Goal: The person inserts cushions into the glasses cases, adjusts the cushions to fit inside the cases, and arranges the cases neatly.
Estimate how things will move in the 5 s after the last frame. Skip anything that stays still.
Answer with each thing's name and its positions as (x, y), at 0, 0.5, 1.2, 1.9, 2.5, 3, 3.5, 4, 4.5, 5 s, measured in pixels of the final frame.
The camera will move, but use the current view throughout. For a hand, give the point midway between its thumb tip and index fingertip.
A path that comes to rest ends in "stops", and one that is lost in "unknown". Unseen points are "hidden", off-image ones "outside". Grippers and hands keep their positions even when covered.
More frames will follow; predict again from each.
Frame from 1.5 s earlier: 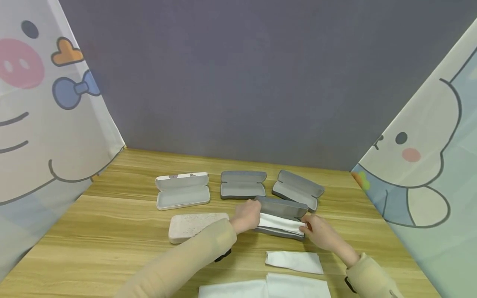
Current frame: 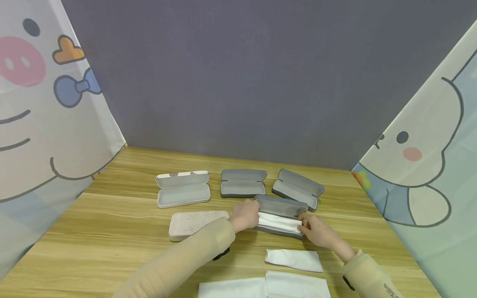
left hand: (255, 222) (256, 221) (258, 200) (258, 199) (258, 200) (260, 203) (258, 204) (257, 207) (259, 211) (257, 226)
right hand: (300, 229) (303, 227) (306, 213) (305, 212) (305, 213) (304, 216) (304, 218) (303, 222) (302, 225) (300, 232)

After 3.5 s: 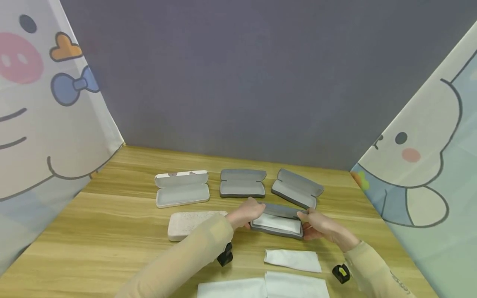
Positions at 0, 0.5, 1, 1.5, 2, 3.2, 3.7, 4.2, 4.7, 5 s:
left hand: (257, 204) (257, 207) (258, 211) (257, 226) (256, 228) (251, 219) (226, 229) (199, 267) unknown
right hand: (303, 218) (303, 222) (302, 225) (300, 232) (303, 230) (304, 218) (287, 222) (267, 249) (255, 281) (256, 289)

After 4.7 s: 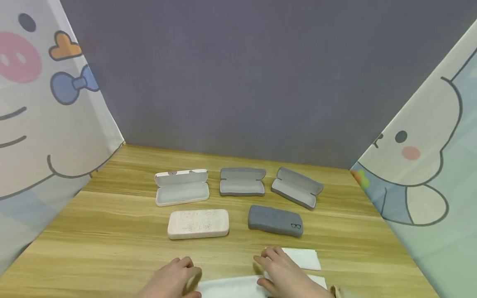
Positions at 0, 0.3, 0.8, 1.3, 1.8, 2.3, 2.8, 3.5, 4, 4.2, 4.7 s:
folded white cloth: (231, 288) (231, 288) (231, 288) (231, 289) (229, 281) (221, 250) (210, 220) (201, 193) (190, 186) (189, 185) (184, 186)
right hand: (255, 279) (255, 288) (258, 293) (259, 292) (256, 278) (249, 248) (238, 218) (223, 187) (213, 180) (210, 180) (204, 180)

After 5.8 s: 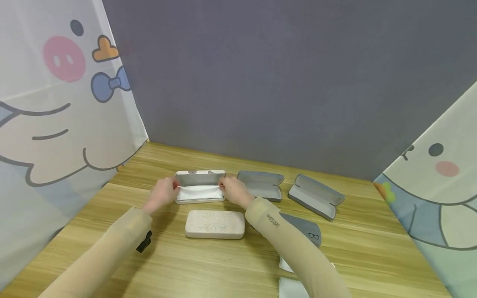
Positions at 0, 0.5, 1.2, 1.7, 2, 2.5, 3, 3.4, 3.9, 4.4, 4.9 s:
left hand: (173, 192) (174, 193) (174, 193) (176, 183) (174, 178) (174, 177) (174, 177) (177, 179) (177, 181) (177, 183) (175, 184)
right hand: (216, 190) (216, 189) (215, 187) (217, 185) (218, 183) (222, 175) (220, 177) (219, 177) (219, 179) stops

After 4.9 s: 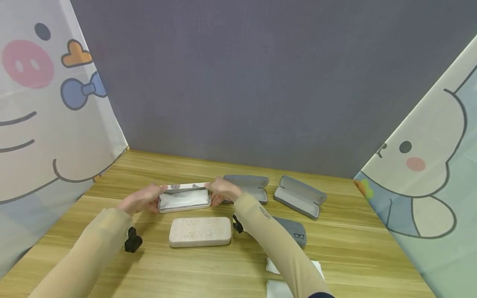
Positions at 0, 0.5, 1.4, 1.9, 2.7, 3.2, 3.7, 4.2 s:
left hand: (158, 192) (159, 194) (160, 198) (161, 199) (160, 201) (160, 200) (162, 203) (156, 205)
right hand: (205, 186) (206, 187) (206, 188) (206, 189) (205, 192) (205, 193) (204, 195) (204, 205)

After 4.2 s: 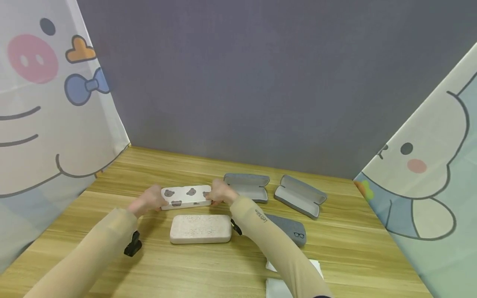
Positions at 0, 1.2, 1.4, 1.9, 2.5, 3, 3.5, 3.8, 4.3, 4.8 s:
folded white cloth: (271, 266) (271, 266) (271, 266) (271, 266) (271, 266) (271, 266) (295, 268) stops
left hand: (158, 202) (179, 175) (202, 180) (247, 210) (276, 258) (275, 266) (271, 269) (268, 269) (265, 267) (264, 266)
right hand: (205, 203) (232, 190) (250, 202) (298, 242) (327, 269) (323, 275) (324, 279) (321, 280) (319, 282) (315, 280)

